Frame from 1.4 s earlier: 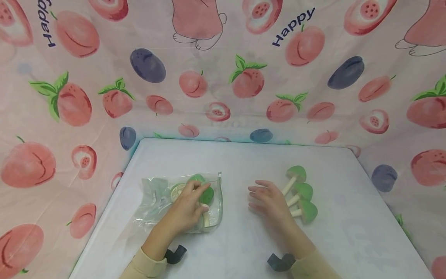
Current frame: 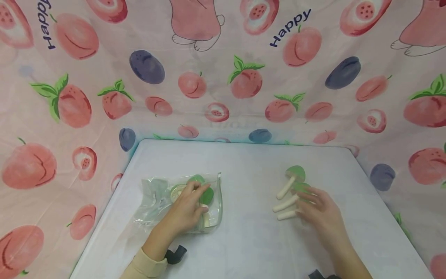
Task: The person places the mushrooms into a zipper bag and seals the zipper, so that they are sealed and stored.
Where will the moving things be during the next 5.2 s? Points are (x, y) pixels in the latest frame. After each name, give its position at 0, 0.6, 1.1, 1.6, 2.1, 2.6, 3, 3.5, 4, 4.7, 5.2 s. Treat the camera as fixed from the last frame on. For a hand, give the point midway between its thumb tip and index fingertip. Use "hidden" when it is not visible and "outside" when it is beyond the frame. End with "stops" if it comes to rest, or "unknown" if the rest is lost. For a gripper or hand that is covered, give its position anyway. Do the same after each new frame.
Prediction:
green-capped toy mushroom: (294, 213) (294, 213) (294, 213) (298, 211) (296, 211) (281, 208) (261, 204) (241, 200) (227, 197) (218, 200) (218, 199)
right hand: (302, 194) (317, 201) (316, 205) (311, 206) (308, 206) (293, 203) (273, 197) (251, 192) (237, 190) (229, 191) (230, 190)

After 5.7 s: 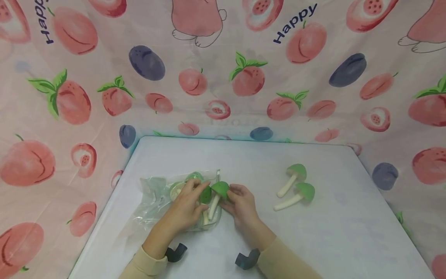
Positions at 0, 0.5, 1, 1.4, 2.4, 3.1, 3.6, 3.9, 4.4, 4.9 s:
green-capped toy mushroom: (217, 198) (216, 197) (214, 195) (212, 196) (209, 196) (206, 195) (207, 195) (206, 196) (203, 196) (199, 196)
right hand: (230, 188) (232, 187) (228, 186) (227, 186) (224, 186) (218, 185) (221, 184) (222, 183) (220, 183) (215, 184)

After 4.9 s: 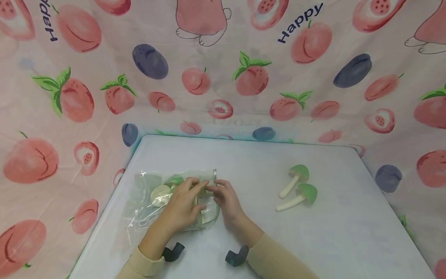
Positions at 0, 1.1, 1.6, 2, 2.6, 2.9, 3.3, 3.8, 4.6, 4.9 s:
right hand: (217, 184) (217, 186) (222, 184) (230, 183) (244, 183) (252, 183) (264, 184) (281, 184) (308, 187) (316, 188)

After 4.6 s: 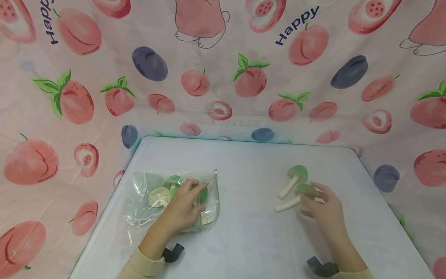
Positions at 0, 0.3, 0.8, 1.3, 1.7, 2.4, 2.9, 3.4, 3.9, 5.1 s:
green-capped toy mushroom: (298, 198) (298, 198) (298, 198) (298, 198) (296, 196) (294, 197) (284, 199) (266, 200) (245, 200) (220, 199)
right hand: (307, 187) (315, 188) (325, 191) (322, 193) (315, 189) (308, 187) (297, 187) (277, 187) (256, 185) (230, 185)

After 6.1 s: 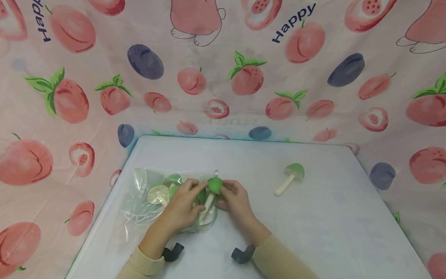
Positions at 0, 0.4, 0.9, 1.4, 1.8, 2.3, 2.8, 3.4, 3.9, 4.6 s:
green-capped toy mushroom: (210, 197) (210, 197) (208, 197) (204, 197) (202, 197) (203, 196) (201, 196) (198, 197) stops
right hand: (222, 185) (223, 185) (222, 185) (221, 184) (217, 188) (221, 183) (218, 184) (215, 187) (216, 186) (232, 182)

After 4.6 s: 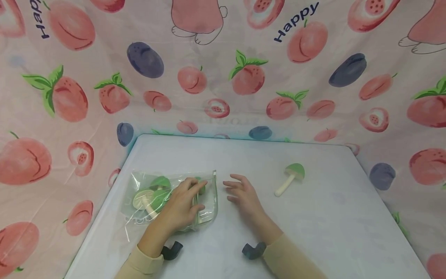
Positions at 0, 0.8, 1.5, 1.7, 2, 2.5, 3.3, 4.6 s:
green-capped toy mushroom: (291, 178) (291, 178) (291, 178) (291, 178) (291, 178) (291, 178) (291, 178) (274, 178)
right hand: (232, 182) (259, 177) (284, 174) (291, 175) (302, 174) (309, 172) (304, 166) (284, 164)

